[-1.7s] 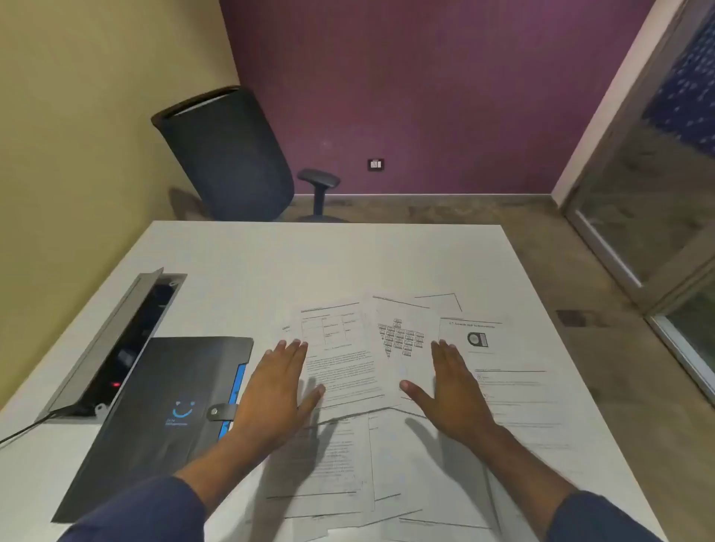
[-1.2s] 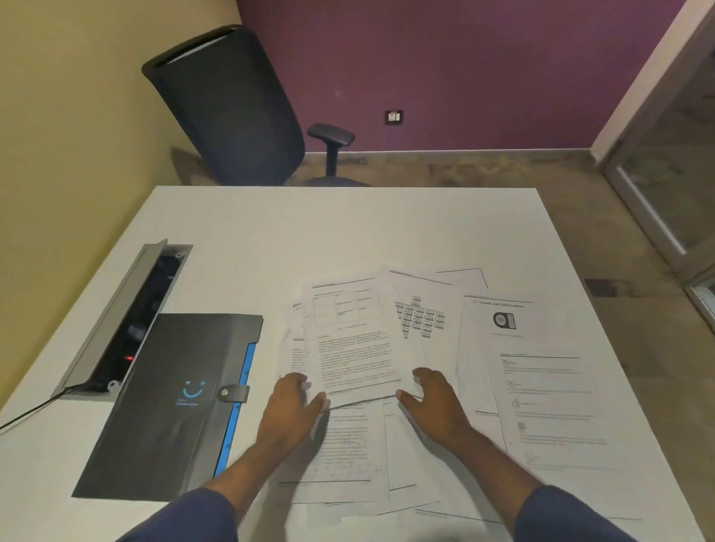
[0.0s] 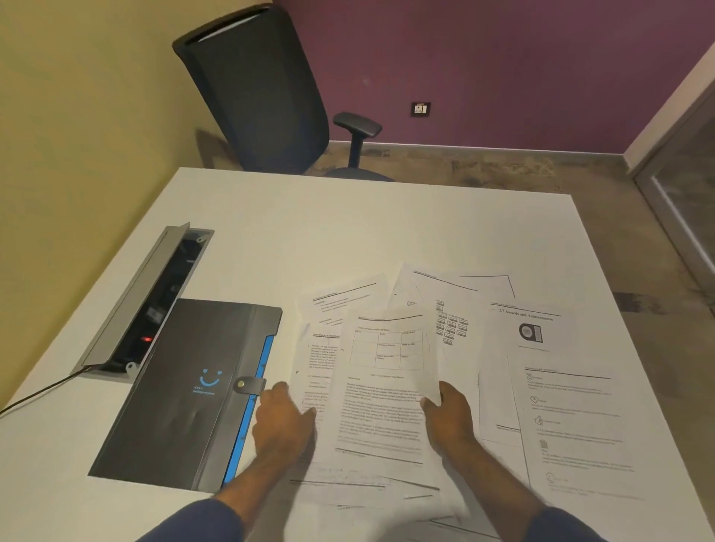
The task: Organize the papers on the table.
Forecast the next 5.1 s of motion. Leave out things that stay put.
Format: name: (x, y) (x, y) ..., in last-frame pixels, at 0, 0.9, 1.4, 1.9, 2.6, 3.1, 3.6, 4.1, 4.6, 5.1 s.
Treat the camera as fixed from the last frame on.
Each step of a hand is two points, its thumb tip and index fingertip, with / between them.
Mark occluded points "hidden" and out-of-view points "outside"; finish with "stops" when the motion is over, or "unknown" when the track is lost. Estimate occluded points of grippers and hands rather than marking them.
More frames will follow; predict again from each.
stack of printed papers: (383, 386) (351, 395) (343, 378) (344, 384) (418, 364) (437, 361) (434, 351) (404, 397) (381, 408) (371, 367)
sheet with tree chart: (449, 318) (449, 318) (449, 318) (449, 318) (449, 318) (449, 318) (415, 283) (374, 291) hidden hidden
left hand: (316, 405)/(294, 392) (285, 382)/(311, 393) (309, 399)/(310, 373) (308, 400)/(307, 384) (334, 395)/(344, 380) (339, 401)/(317, 384) (321, 392)/(327, 402) (325, 384)/(336, 385) (344, 399)/(348, 385) (335, 378)/(340, 349)
right hand: (426, 399)/(426, 386) (400, 403)/(395, 371) (375, 389)/(374, 366) (387, 410)/(380, 398) (459, 380)/(460, 366) (467, 366)/(472, 365) (465, 372)/(476, 348) (444, 394)/(439, 372) (424, 411)/(412, 392) (406, 379)/(402, 345)

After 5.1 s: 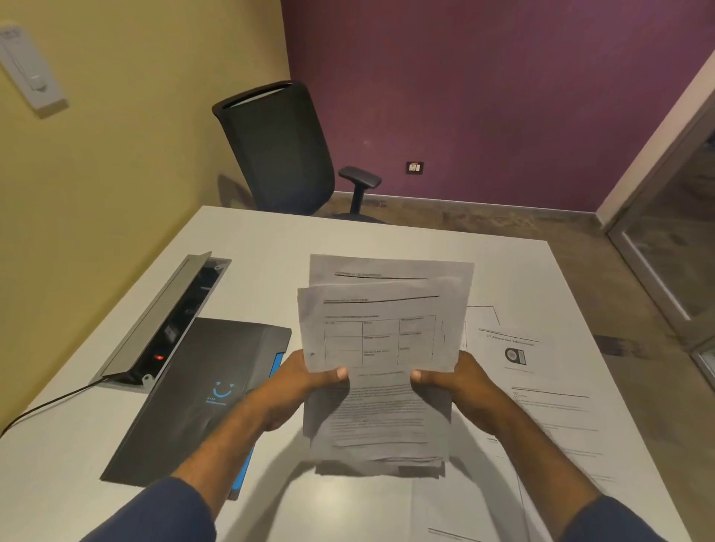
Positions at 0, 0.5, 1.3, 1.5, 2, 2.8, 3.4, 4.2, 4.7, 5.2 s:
stack of printed papers: (380, 363) (385, 369) (352, 345) (359, 361) (385, 389) (381, 381) (375, 384) (379, 380) (351, 396) (357, 407)
sheet with icon list: (562, 430) (562, 430) (562, 430) (562, 430) (562, 430) (562, 430) (562, 430) (562, 430) (571, 456) (570, 460)
left hand: (350, 370)/(353, 351) (355, 372)/(352, 352) (311, 343)/(314, 334) (314, 355)/(325, 345) (301, 359)/(301, 352) (336, 406)/(334, 395) (316, 363)/(325, 364) (347, 376)/(358, 374) (318, 391)/(322, 384) (328, 397)/(328, 395)
right hand: (409, 373)/(405, 349) (413, 375)/(419, 356) (428, 393)/(438, 377) (411, 396)/(408, 374) (438, 398)/(432, 375) (422, 432)/(428, 453) (428, 372)/(436, 331) (427, 392)/(418, 383) (509, 462)/(528, 452) (525, 474)/(521, 469)

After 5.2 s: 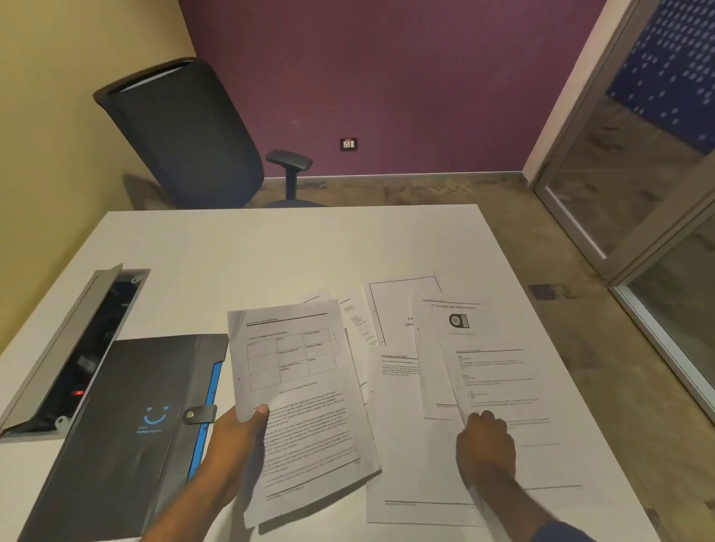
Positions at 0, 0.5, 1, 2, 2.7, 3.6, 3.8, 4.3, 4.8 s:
stack of printed papers: (302, 405) (307, 393) (319, 389) (326, 370) (314, 353) (312, 377) (312, 369) (322, 379) (310, 385)
sheet with icon list: (512, 408) (468, 352) (464, 352) (310, 356) (301, 363) (292, 395) (300, 386) (316, 381) (310, 381)
sheet with speaker picture: (455, 330) hidden hidden hidden (290, 243) hidden hidden (306, 279) (297, 289)
sheet with one short paragraph: (419, 441) (419, 441) (419, 441) (419, 441) (419, 441) (419, 441) (419, 441) (419, 441) (431, 430)
left hand: (268, 402)/(269, 399) (273, 389)/(274, 389) (290, 384)/(292, 383) (303, 371)/(305, 362) (278, 370)/(285, 352) (280, 360)/(275, 348) (266, 339)/(262, 327) (280, 380)/(282, 372) (272, 388)/(273, 380)
right hand: (473, 430)/(469, 427) (441, 370)/(436, 370) (433, 384)/(425, 378) (295, 413)/(288, 413) (357, 373)/(354, 351) (356, 354)/(350, 343) (358, 363)/(352, 352) (373, 361)/(371, 363) (437, 428)/(480, 418)

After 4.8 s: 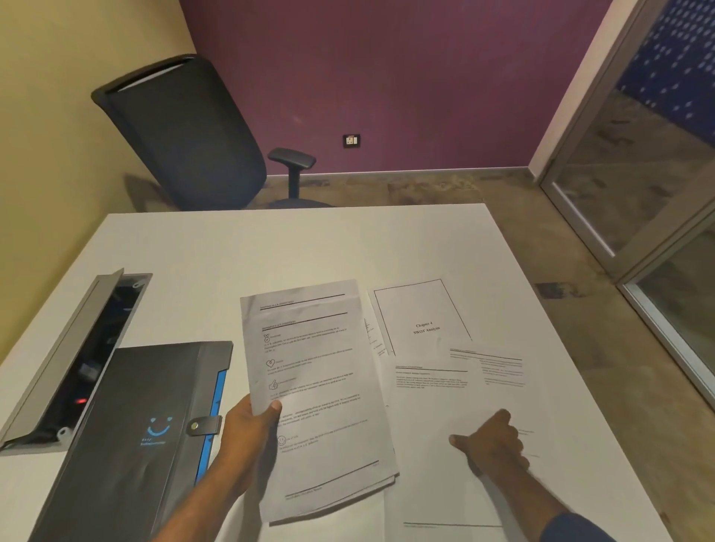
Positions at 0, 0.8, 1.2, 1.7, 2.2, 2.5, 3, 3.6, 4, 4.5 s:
stack of printed papers: (317, 397) (327, 397) (321, 402) (289, 395) (280, 406) (288, 416) (344, 416) (338, 363) (360, 378) (322, 358)
sheet with icon list: (320, 402) (329, 402) (323, 407) (290, 402) (282, 412) (289, 419) hidden hidden hidden hidden
sheet with one short paragraph: (441, 441) (474, 428) (456, 422) (433, 377) (435, 364) (395, 382) (344, 411) (336, 378) (360, 395) (326, 370)
left hand: (279, 400)/(279, 391) (287, 398)/(288, 393) (280, 401)/(280, 395) (243, 404)/(248, 394) (238, 413)/(243, 405) (263, 411)/(268, 399) (282, 390)/(306, 394) (303, 391)/(293, 360) (317, 375)/(324, 368) (274, 364)/(272, 355)
right hand: (448, 439)/(492, 428) (498, 421)/(540, 420) (493, 414)/(496, 412) (469, 371)/(466, 359) (472, 363)/(473, 347) (436, 368)/(434, 356) (390, 375)/(385, 362) (377, 364)/(376, 353) (394, 371)/(390, 362) (395, 400)/(411, 376)

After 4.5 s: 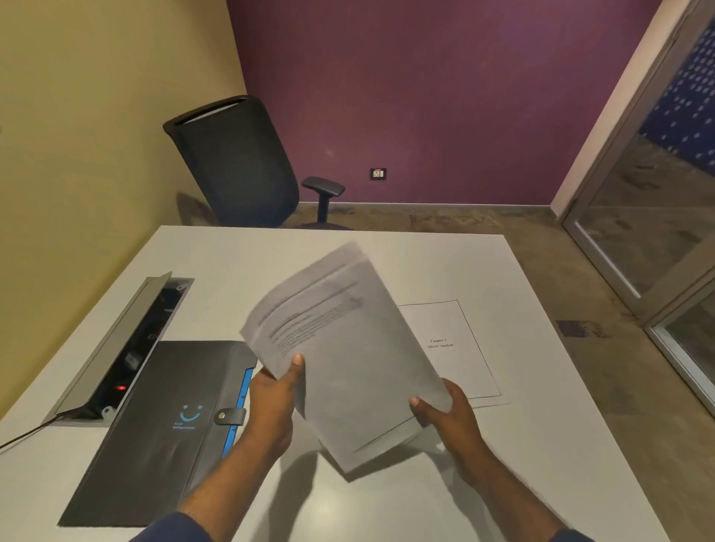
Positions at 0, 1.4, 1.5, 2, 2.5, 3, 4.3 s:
stack of printed papers: (344, 355) (365, 398) (365, 398) (368, 389) (368, 380) (370, 398) (305, 413)
sheet with one short paragraph: (349, 363) (365, 398) (365, 398) (368, 389) (368, 380) (370, 398) (305, 413)
left hand: (302, 356)/(301, 348) (294, 370)/(297, 366) (304, 377)/(307, 370) (319, 401)/(312, 377) (315, 395)/(313, 381) (306, 380)/(303, 374) (269, 417)/(268, 407)
right hand: (409, 399)/(425, 382) (427, 383)/(418, 368) (424, 381)/(418, 364) (427, 392)/(428, 371) (422, 396)/(421, 385) (424, 403)/(421, 408) (404, 422)/(409, 391)

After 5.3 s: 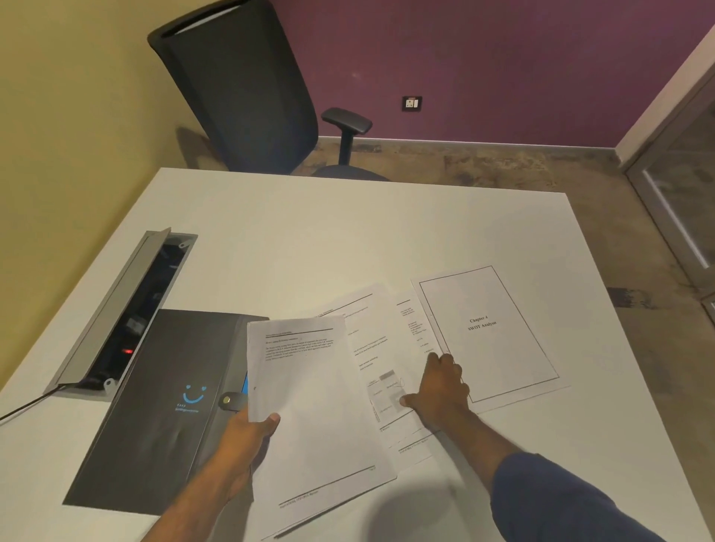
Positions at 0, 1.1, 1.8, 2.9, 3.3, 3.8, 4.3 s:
stack of printed papers: (315, 419) (314, 422) (331, 450) (381, 396) (382, 375) (403, 384) (400, 386)
sheet with one short paragraph: (315, 419) (314, 422) (313, 444) hidden hidden hidden hidden
sheet with bullet text and grey diagram: (374, 363) (385, 370) (373, 380) (383, 454) (385, 464) (415, 481) (408, 455)
left hand: (275, 421)/(275, 403) (273, 423)/(273, 407) (294, 409)/(297, 387) (355, 405)/(355, 378) (347, 393)/(343, 359) (359, 379)/(359, 357) (351, 396)/(357, 397)
right hand: (399, 398)/(431, 363) (428, 385)/(426, 380) (431, 376)/(441, 361) (414, 404)/(419, 373) (421, 394)/(429, 365) (443, 381)/(448, 372) (429, 412)/(432, 413)

